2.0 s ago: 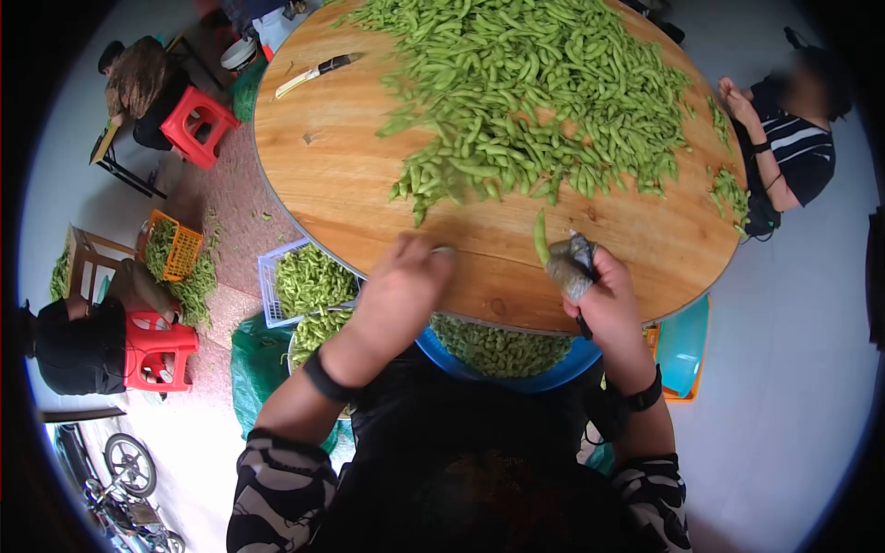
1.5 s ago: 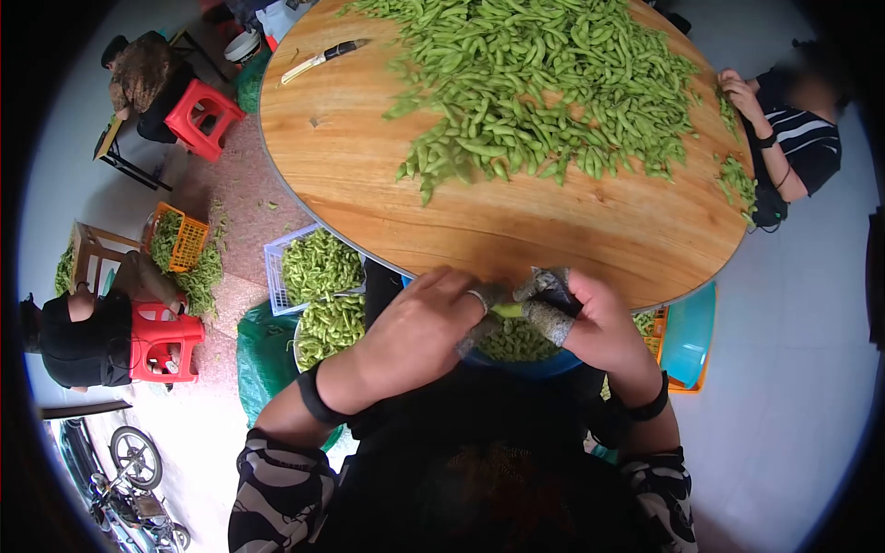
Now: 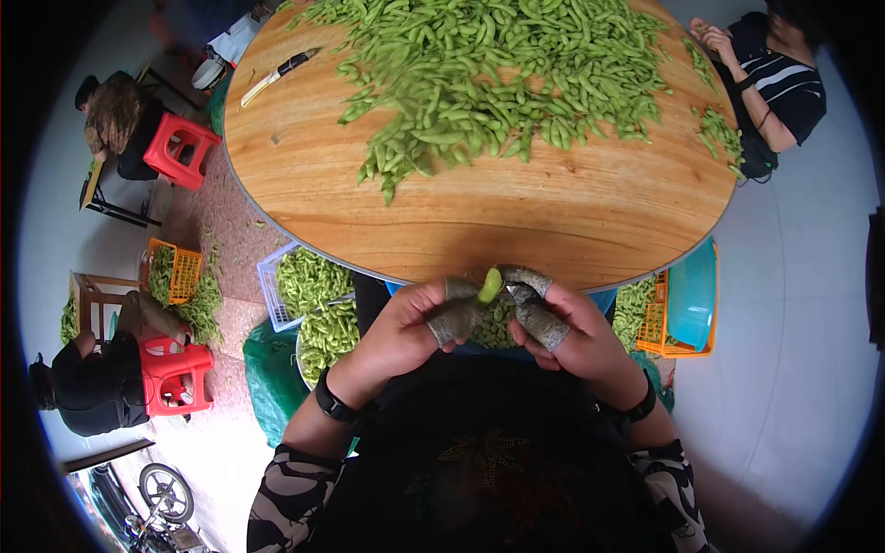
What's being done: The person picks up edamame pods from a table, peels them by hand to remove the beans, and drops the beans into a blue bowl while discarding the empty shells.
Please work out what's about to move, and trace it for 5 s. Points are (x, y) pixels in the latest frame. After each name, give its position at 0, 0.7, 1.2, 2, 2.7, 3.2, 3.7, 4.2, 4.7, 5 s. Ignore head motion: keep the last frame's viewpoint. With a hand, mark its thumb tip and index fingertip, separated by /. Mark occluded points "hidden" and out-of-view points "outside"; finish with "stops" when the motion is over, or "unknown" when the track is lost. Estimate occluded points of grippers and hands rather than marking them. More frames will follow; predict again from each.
small black-handled paring knife: (526, 297) (512, 304) (514, 305) (537, 295) (535, 279) (532, 286) (526, 286) (537, 257) (533, 269) (515, 328)
green edamame pod: (489, 286) (484, 289) (493, 292) (493, 265) (502, 288) (499, 301) (489, 314) (452, 237) (489, 294) (483, 321)
broken piece of edamame pod: hidden hidden hidden hidden hidden hidden hidden (509, 264) (538, 238) (538, 238)
left hand: (471, 313)/(488, 302) (477, 320)/(482, 308) (476, 317)/(488, 312) (481, 299)/(485, 272) (492, 308)/(499, 304) (489, 315)/(491, 329) (493, 320)/(497, 309) (452, 241)/(471, 258) (483, 303)/(483, 325) (467, 336)/(468, 345)
right hand: (525, 315)/(502, 287) (506, 322)/(499, 325) (517, 307)/(498, 299) (527, 312)/(510, 291) (511, 298)/(506, 286) (512, 306)/(502, 287) (504, 315)/(500, 308) (531, 280)/(538, 255) (506, 296)/(501, 284) (501, 340)/(505, 321)

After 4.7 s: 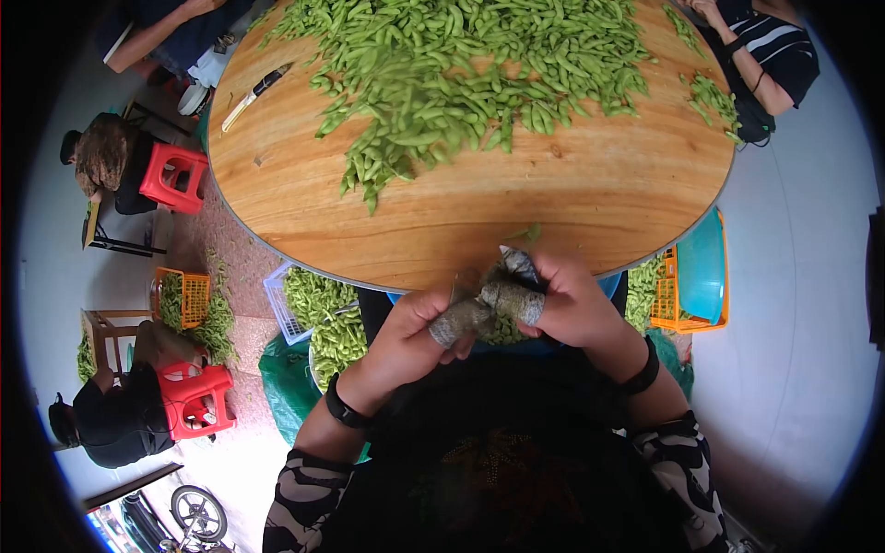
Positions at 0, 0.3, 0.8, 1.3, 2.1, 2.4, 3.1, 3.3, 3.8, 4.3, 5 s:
small black-handled paring knife: (521, 267) (511, 327) (527, 295) (523, 314) (540, 226) (533, 294) (516, 298) (537, 292) (536, 284) (527, 274) (525, 288)
green edamame pod: (477, 297) (478, 323) (479, 321) (476, 321) hidden hidden hidden hidden hidden hidden hidden
broken piece of edamame pod: (527, 232) (527, 232) (527, 232) (527, 232) (516, 233) (501, 298) (485, 290) (484, 299) (499, 312) (484, 298) (493, 289)
left hand: (471, 308)/(474, 329) (462, 341)/(465, 349) (457, 311)/(476, 345) (458, 306)/(470, 305) (299, 302)/(280, 293) (491, 318)/(494, 298) (483, 314)/(491, 302) (480, 315)/(484, 307) (492, 332)/(505, 334) (477, 310)/(485, 305) (470, 306)/(478, 289)
right hand: (495, 298)/(490, 285) (498, 341)/(501, 321) (496, 318)/(492, 312) (489, 343)/(496, 317) (539, 237)/(544, 217) (517, 307)/(513, 280) (511, 322)/(498, 274) (510, 312)/(510, 275) (511, 324)/(508, 309) (496, 300)/(503, 290) (507, 305)/(514, 268)

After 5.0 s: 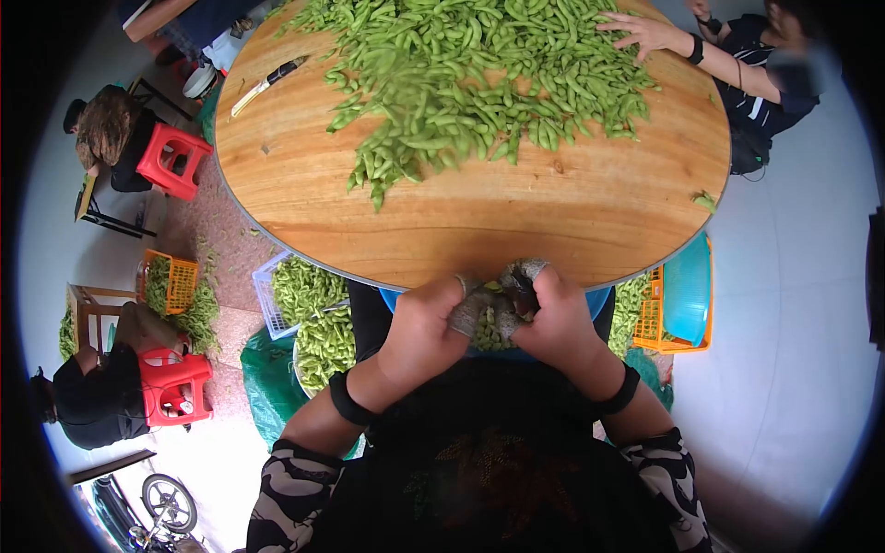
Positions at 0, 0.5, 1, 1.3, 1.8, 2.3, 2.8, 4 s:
small black-handled paring knife: (523, 293) (524, 288) (495, 298) (441, 141) (448, 153) (512, 224) (516, 268) (515, 325)
green edamame pod: hidden hidden hidden hidden (419, 152) (472, 215) (484, 260) (489, 352)
left hand: (469, 307)/(479, 291) (456, 300)/(464, 285) (290, 302)/(272, 289) (303, 259)/(270, 228) (400, 196)/(401, 178) (462, 243)/(459, 239) (474, 286)/(477, 269) (470, 357)/(481, 367)
right hand: (505, 309)/(514, 273) (501, 301)/(509, 269) (490, 311)/(494, 288) (457, 158)/(453, 140) (455, 169)/(450, 141) (501, 245)/(493, 211) (516, 298)/(489, 257) (497, 352)/(491, 337)

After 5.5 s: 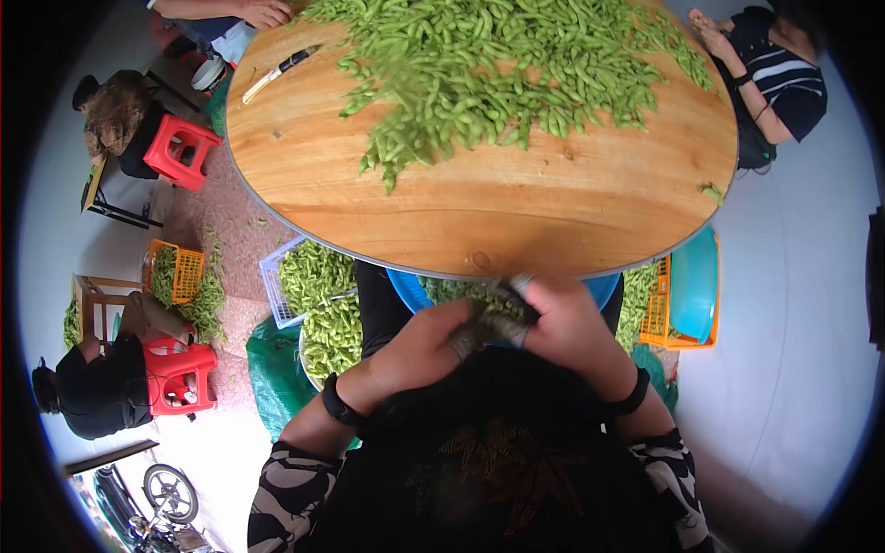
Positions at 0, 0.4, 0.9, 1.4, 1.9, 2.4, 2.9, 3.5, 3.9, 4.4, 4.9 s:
small black-handled paring knife: (514, 301) (508, 320) (511, 294) (490, 116) (494, 214) (489, 118) (515, 231) (512, 257) (509, 275) (520, 276) (535, 292)
green edamame pod: (484, 318) (486, 340) (494, 371) hidden hidden hidden hidden hidden hidden hidden hidden
green edamame pod: hidden hidden hidden hidden hidden (468, 124) (459, 222) (474, 238) (480, 261) (491, 265) (512, 294)
left hand: (479, 333)/(482, 327) (461, 323)/(454, 327) (475, 342)/(484, 335) (284, 273)/(259, 266) (448, 245)/(452, 226) (262, 273)/(251, 258) (454, 253)/(465, 228) (472, 270)/(477, 251) (468, 290)/(476, 286) (476, 290)/(470, 288) (484, 326)/(497, 325)
right hand: (502, 325)/(510, 293) (512, 329)/(509, 300) (496, 319)/(496, 324) (487, 126)/(502, 118) (469, 230)/(473, 235) (484, 133)/(493, 121) (495, 252)/(492, 220) (510, 281)/(492, 248) (518, 282)/(491, 274) (519, 296)/(501, 282) (518, 310)/(525, 268)

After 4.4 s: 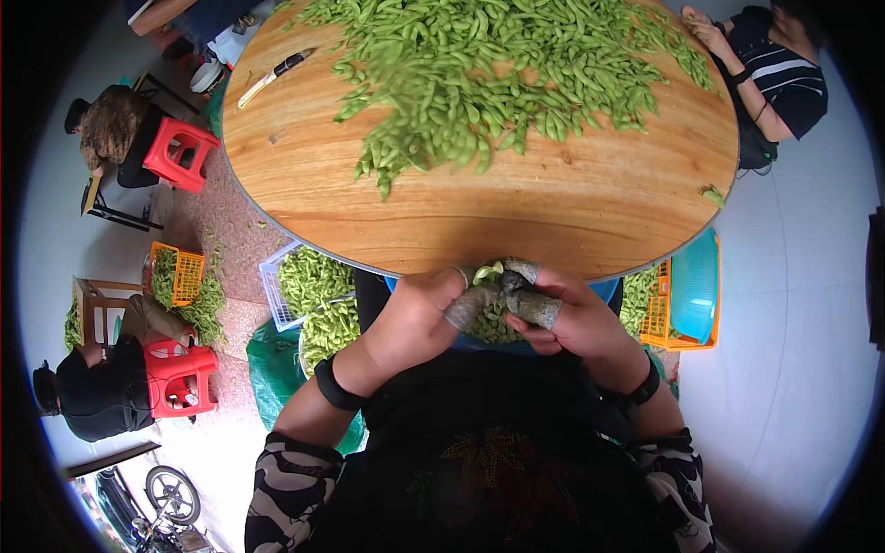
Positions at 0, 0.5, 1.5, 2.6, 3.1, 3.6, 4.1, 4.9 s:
small black-handled paring knife: (516, 285) (532, 301) (509, 307) (510, 301) (511, 304) (525, 328) (488, 146) (533, 247)
green edamame pod: (487, 274) (508, 303) (465, 309) hidden hidden hidden hidden hidden
left hand: (472, 298)/(465, 297) (480, 334)/(493, 334) (438, 325)/(446, 329) (473, 301)/(483, 281) (466, 297)/(475, 283) (437, 313)/(440, 312) (359, 272)/(338, 232) (474, 277)/(487, 280)
right hand: (515, 305)/(497, 291) (514, 319)/(521, 276) (507, 320)/(515, 306) (502, 305)/(498, 278) (494, 313)/(495, 310) (516, 330)/(520, 320) (484, 163)/(504, 154) (514, 265)/(508, 242)

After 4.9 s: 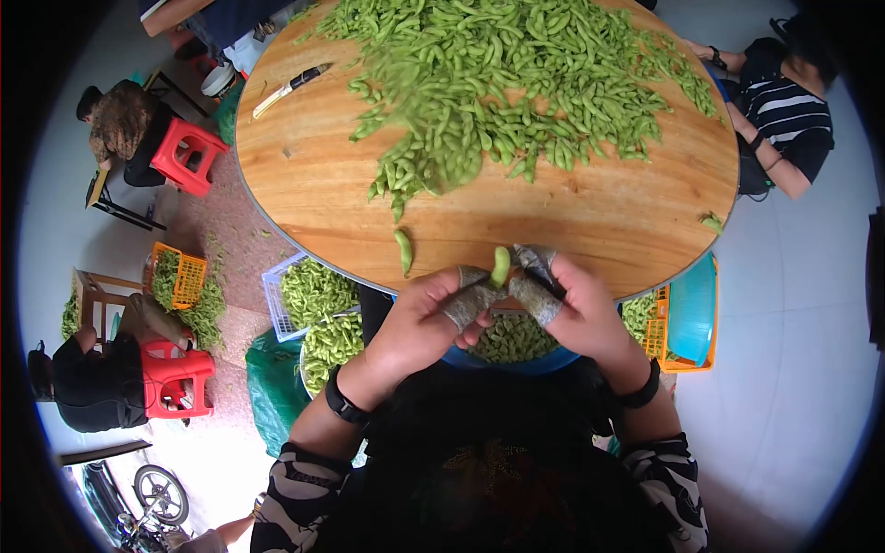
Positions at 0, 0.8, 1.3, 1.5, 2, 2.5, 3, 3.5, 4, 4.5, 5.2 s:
small black-handled paring knife: (541, 274) (528, 308) (532, 310) (532, 316) (517, 341) (520, 314) (501, 310) (433, 243) (493, 240) (520, 281) (526, 297)
green edamame pod: (499, 267) (505, 298) (509, 294) (506, 304) (493, 343) (488, 332) hidden hidden hidden hidden hidden
curved green edamame pod: (404, 252) (404, 252) (404, 252) (404, 252) (404, 252) (404, 252) (404, 252) (431, 255) (460, 258) (488, 269) (500, 290)
left hand: (484, 301)/(496, 303) (487, 330)/(496, 315) (501, 314)/(501, 308) (487, 314)/(502, 316) (470, 353)/(482, 342) (482, 354)/(485, 344) (304, 321)/(296, 311) (422, 288)/(405, 273) (452, 285)/(448, 265) (476, 295)/(486, 281) (483, 308)/(499, 294)
right hand: (522, 290)/(517, 268) (529, 338)/(503, 300) (526, 340)/(514, 317) (529, 347)/(517, 321) (513, 351)/(517, 327) (501, 346)/(498, 331) (488, 327)/(501, 310) (434, 269)/(445, 252) (470, 256)/(480, 255) (516, 303)/(498, 273) (530, 308)/(506, 301)

